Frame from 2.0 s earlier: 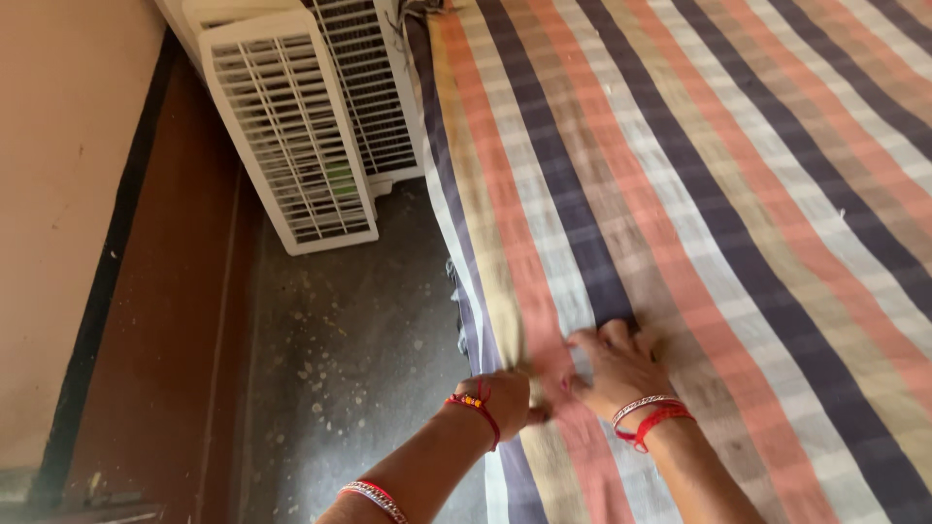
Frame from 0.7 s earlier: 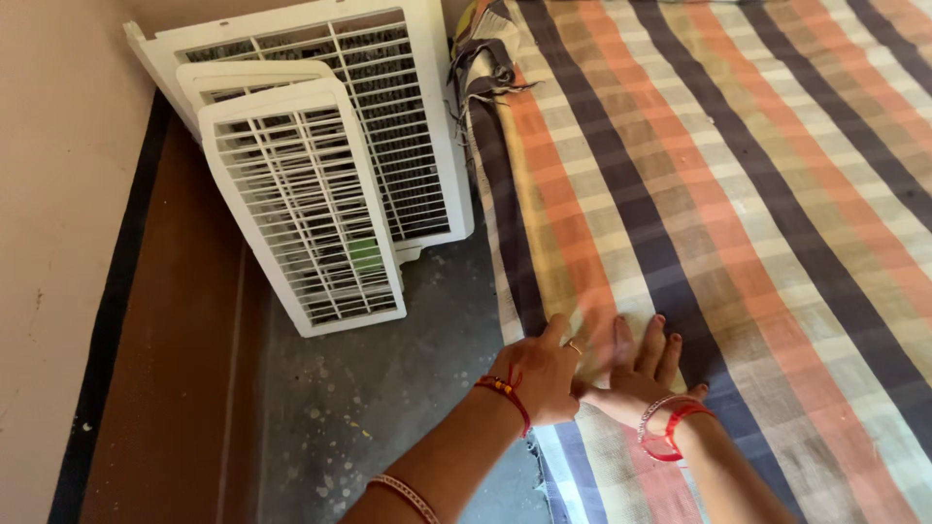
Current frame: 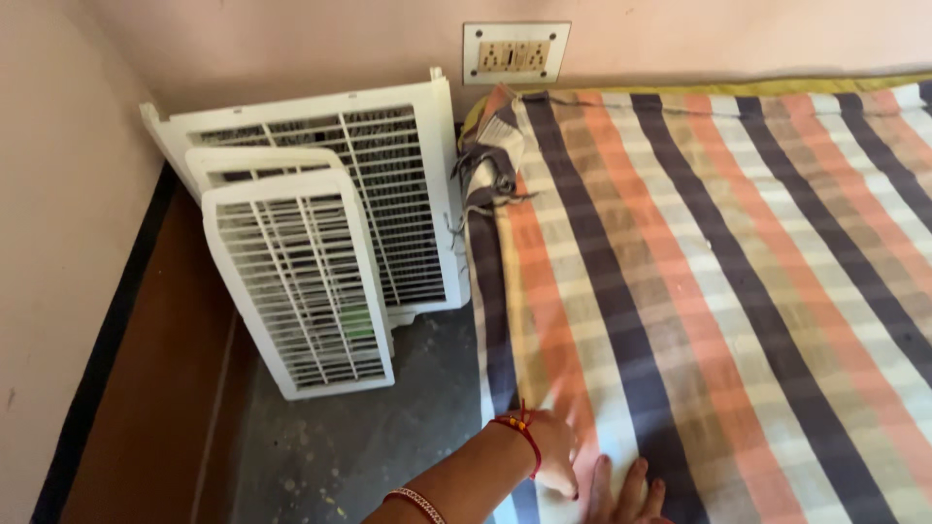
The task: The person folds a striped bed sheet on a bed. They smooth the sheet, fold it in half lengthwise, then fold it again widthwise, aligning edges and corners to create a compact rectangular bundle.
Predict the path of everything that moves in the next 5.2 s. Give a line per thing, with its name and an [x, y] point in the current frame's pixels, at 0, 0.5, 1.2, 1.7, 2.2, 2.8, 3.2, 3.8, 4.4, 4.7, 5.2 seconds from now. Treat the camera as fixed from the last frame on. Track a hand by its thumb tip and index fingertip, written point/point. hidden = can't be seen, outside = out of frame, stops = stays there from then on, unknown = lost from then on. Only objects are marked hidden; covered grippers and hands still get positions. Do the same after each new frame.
striped bed sheet: [706, 298] [677, 256] [645, 234] [639, 214] [648, 199] [666, 190] [657, 203] [639, 209] [643, 213] [665, 207] [664, 212]
left hand: [570, 496]/[553, 473] [523, 317]/[508, 269] [482, 219]/[467, 230] [521, 224]/[502, 207] [471, 193]/[459, 198] [522, 187]/[505, 165] [522, 215]/[522, 176] [536, 197]/[520, 174] [543, 207]/[542, 170] [582, 203]/[582, 166] [630, 206]/[626, 164]
right hand: [566, 485]/[601, 447] [565, 363]/[595, 340] [549, 287]/[560, 273] [524, 241]/[528, 209] [524, 241]/[535, 203] [526, 241]/[522, 228] [578, 211]/[573, 209] [565, 186]/[574, 170] [582, 177]/[596, 161] [589, 181]/[599, 161] [630, 195]/[658, 147]

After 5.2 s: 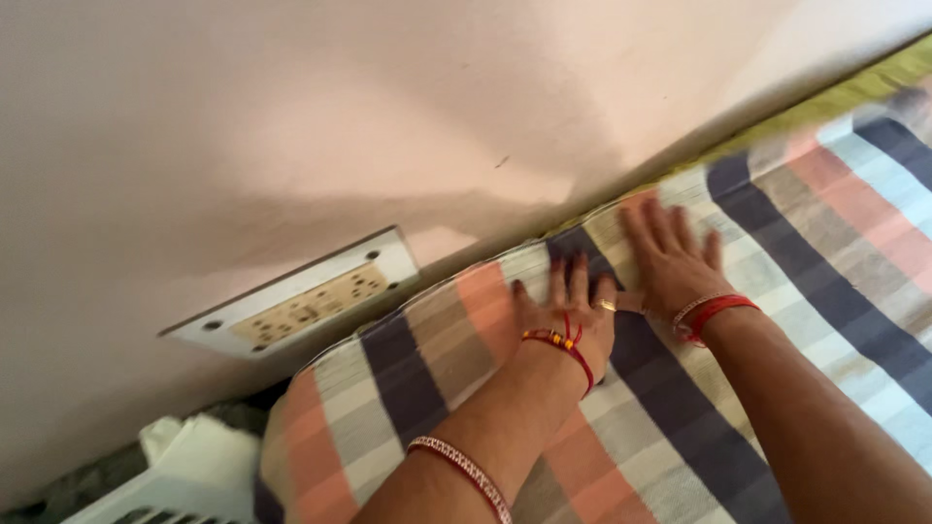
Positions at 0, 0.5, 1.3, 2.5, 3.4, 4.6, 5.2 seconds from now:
striped bed sheet: [655, 357] [692, 353] [773, 329] [913, 382] outside [806, 479] [741, 495]
left hand: [604, 377]/[580, 264] [635, 390]/[577, 258] [649, 382]/[574, 253] [640, 336]/[632, 306] [631, 383]/[649, 322] [536, 433]/[524, 355] [487, 437]/[448, 341]
right hand: [593, 302]/[623, 203] [625, 254]/[654, 205] [610, 239]/[638, 187] [697, 273]/[737, 233] [716, 224]/[747, 202] [517, 466]/[558, 392] [508, 433]/[556, 366]

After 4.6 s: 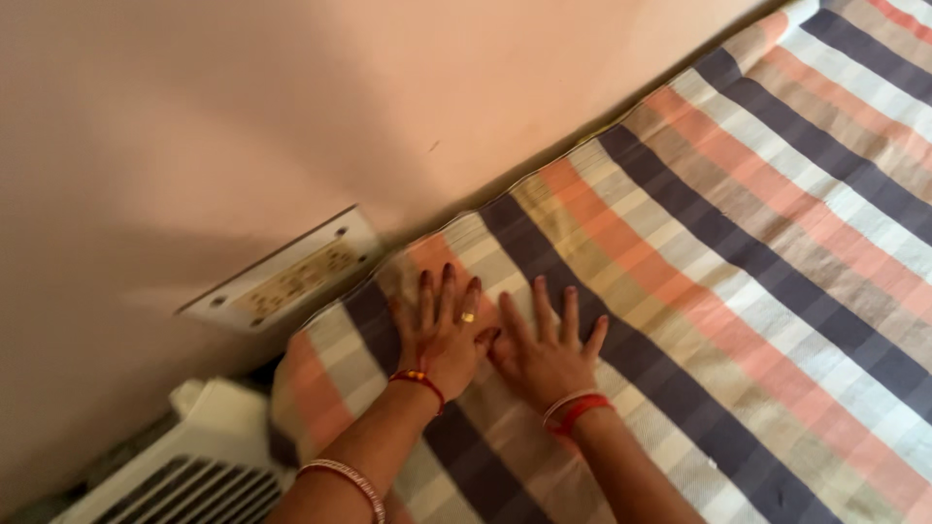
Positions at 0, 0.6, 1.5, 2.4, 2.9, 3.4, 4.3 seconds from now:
striped bed sheet: [677, 306] [635, 326] [729, 428] [815, 518] outside outside outside
left hand: [493, 329]/[474, 276] [456, 337]/[414, 275] [479, 494]/[450, 439] outside outside outside outside
right hand: [484, 356]/[505, 300] [471, 331]/[496, 276] [489, 489]/[494, 431] outside outside outside outside

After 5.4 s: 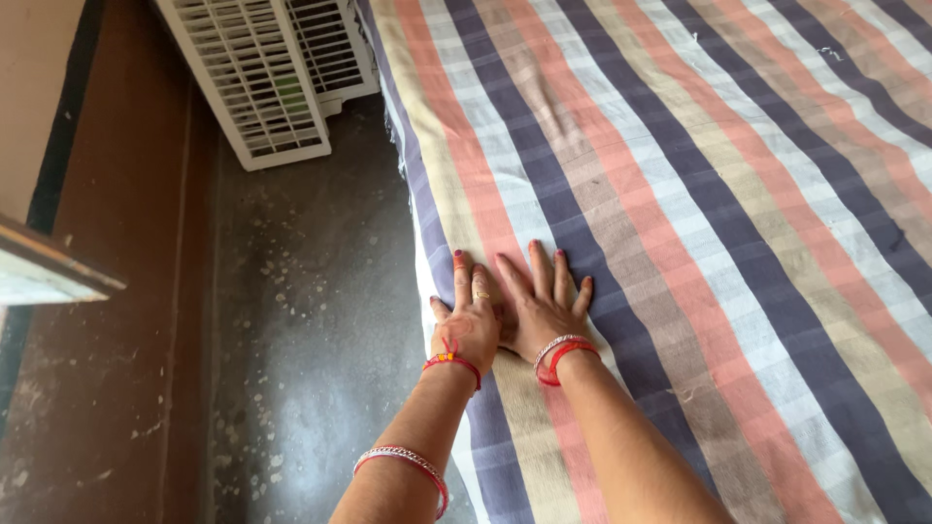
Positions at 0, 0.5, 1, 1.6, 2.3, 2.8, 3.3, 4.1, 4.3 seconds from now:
striped bed sheet: [670, 247] [732, 297] [786, 385] [826, 475] outside outside outside outside outside
left hand: [491, 318]/[476, 266] [550, 427]/[518, 370] [590, 509]/[570, 433] outside outside outside outside outside outside
right hand: [489, 333]/[501, 253] [545, 458]/[538, 369] outside/[603, 441] outside outside outside outside outside outside

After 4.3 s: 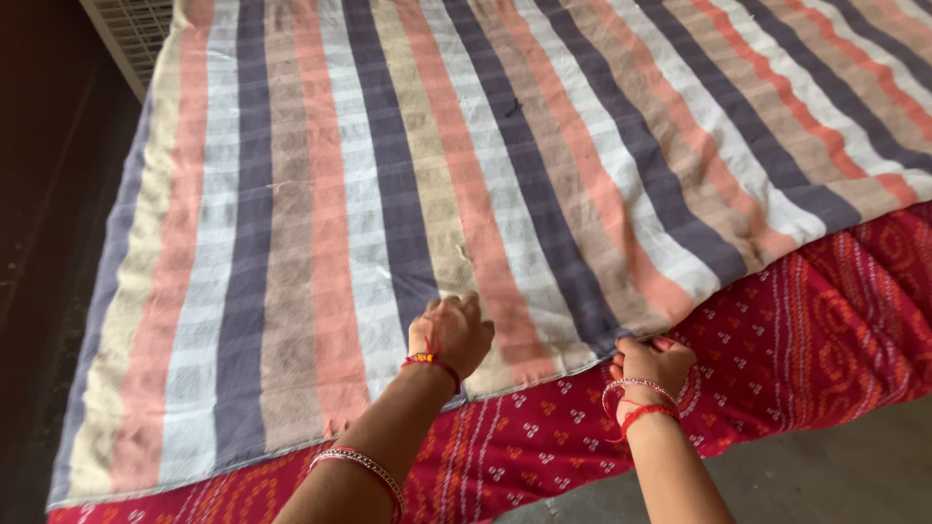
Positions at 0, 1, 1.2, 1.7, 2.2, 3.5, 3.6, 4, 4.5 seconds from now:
striped bed sheet: [466, 196] [493, 170] [500, 166] [503, 175] [538, 164] [622, 142] [623, 135] [633, 124] [666, 128]
left hand: [487, 324]/[470, 309] [555, 249]/[539, 210] [558, 245]/[545, 208] [571, 237]/[547, 202] [630, 239]/[610, 195] [731, 246]/[698, 202] [727, 244]/[699, 198] [723, 246]/[693, 199] [780, 192]/[747, 149]
right hand: [619, 338]/[648, 336] [647, 252]/[679, 234] [710, 263]/[760, 258] [795, 245]/[792, 256] [833, 281]/[853, 276] [850, 221]/[847, 226] [862, 217]/[863, 218] [850, 255]/[883, 259] [923, 236]/outside

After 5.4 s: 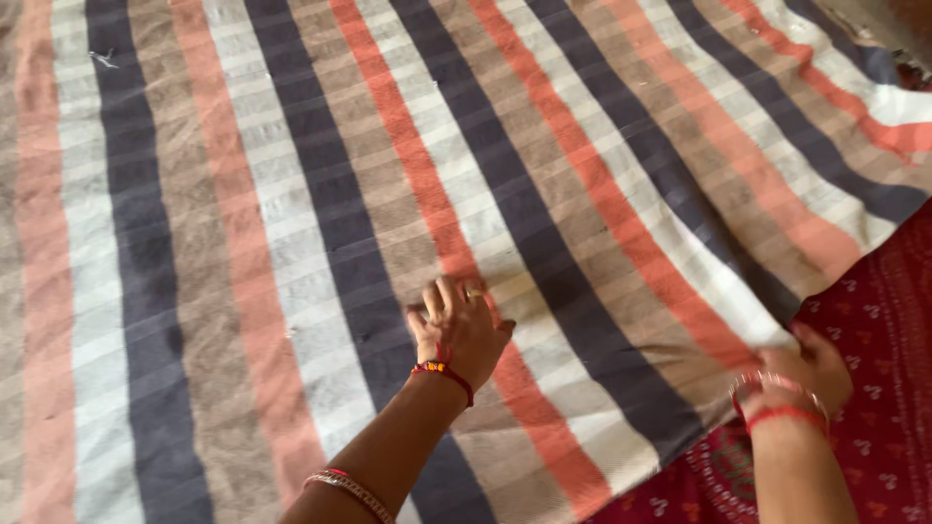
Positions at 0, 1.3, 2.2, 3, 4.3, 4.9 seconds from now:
striped bed sheet: [415, 240] [478, 213] [519, 197] [502, 205] [670, 272] [710, 294]
left hand: [512, 329]/[467, 291] [660, 298]/[642, 231] [655, 291]/[644, 233] [638, 289]/[638, 247] outside outside
right hand: [761, 344]/[782, 321] [816, 259]/[819, 263] [870, 258]/[853, 250] outside outside outside

